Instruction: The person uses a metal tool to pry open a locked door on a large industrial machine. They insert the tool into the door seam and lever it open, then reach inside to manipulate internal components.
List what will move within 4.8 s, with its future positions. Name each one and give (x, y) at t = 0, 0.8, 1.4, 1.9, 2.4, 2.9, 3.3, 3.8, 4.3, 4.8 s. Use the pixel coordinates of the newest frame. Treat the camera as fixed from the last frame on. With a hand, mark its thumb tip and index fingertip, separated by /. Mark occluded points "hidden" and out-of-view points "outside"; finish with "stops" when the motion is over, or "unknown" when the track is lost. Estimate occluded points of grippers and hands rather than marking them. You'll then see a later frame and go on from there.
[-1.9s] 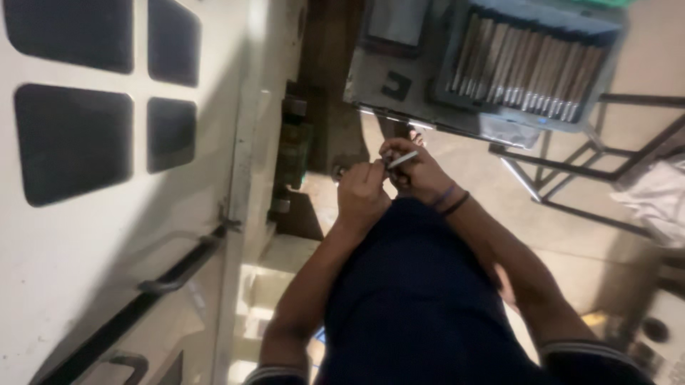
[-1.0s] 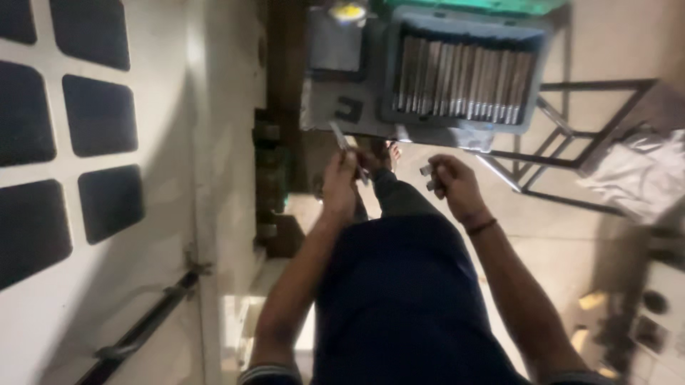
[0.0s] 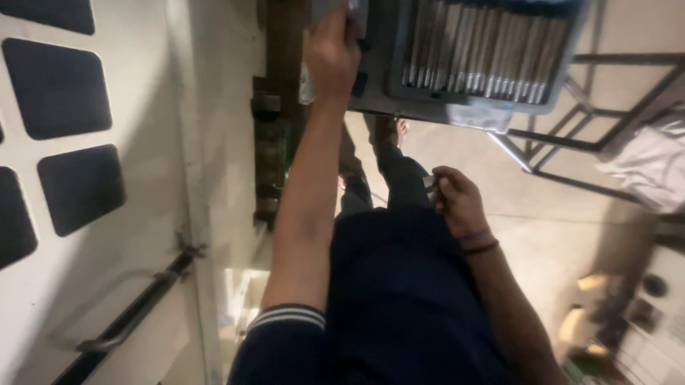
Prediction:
small metal snap gauge: (432, 188) (433, 193) (433, 181) (498, 146) (520, 121) (381, 109) (343, 69) (343, 81) stops
white sliding machine door with windows: (70, 182) (70, 182) (70, 182) (70, 182) (70, 182) (70, 182) (70, 182) (82, 162) (66, 105) outside
brownish steel rod: hidden hidden hidden hidden hidden hidden hidden hidden (469, 84) (385, 98)
left hand: (349, 23)/(348, 11) (342, 19)/(340, 15) (371, 25)/(362, 11) unknown
right hand: (442, 178)/(434, 172) (443, 182)/(434, 176) (444, 170)/(435, 163) (511, 133)/(502, 126) (526, 106)/(521, 89) (407, 108)/(407, 81) (480, 42)/(503, 13) (487, 42)/(509, 11) (465, 49)/(469, 15) (390, 76)/(381, 44)

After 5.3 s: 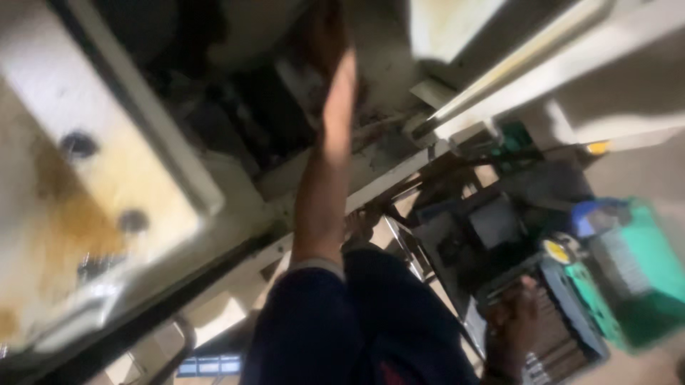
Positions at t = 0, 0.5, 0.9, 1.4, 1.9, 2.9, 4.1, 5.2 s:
white sliding machine door with windows: (567, 59) (567, 59) (567, 59) (567, 59) (567, 59) (567, 59) (567, 59) (507, 93)
brownish steel rod: (498, 303) (474, 251) (417, 173) (379, 117) (321, 46) (324, 43) hidden hidden
machined steel rod: hidden (276, 58) (384, 176) (318, 119) (267, 29) (268, 30) hidden hidden
left hand: (329, 2)/outside (308, 59)/(306, 51) (411, 171)/(407, 170) (346, 109)/(345, 106) (288, 11)/(301, 22) (291, 15)/(296, 15) (324, 2)/(326, 7) (333, 58)/(335, 65)
right hand: (511, 289)/(516, 277) (477, 242)/(477, 228) (424, 191)/(427, 172) (444, 156)/(459, 139) (499, 128)/(564, 105) (496, 123)/(550, 109) (501, 133)/(549, 116) (469, 122)/(495, 110)

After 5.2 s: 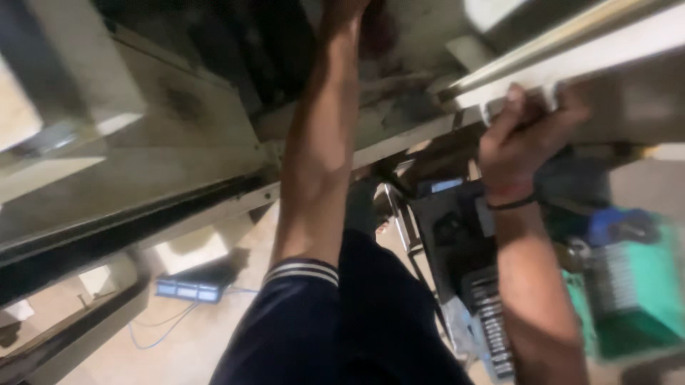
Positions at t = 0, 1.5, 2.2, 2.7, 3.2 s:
white sliding machine door with windows: (578, 64) (575, 60) (327, 40) (275, 64) (253, 55)
machined steel rod: hidden (374, 71) (293, 248) (326, 228) (311, 244)
left hand: outside (398, 53)/(404, 65) (308, 225)/(315, 214) (322, 235)/(328, 223) (321, 238)/(325, 229)
right hand: (515, 94)/(550, 85) (482, 100)/(530, 91) (289, 186)/(309, 164) (275, 232)/(289, 202) (440, 218)/(462, 213)

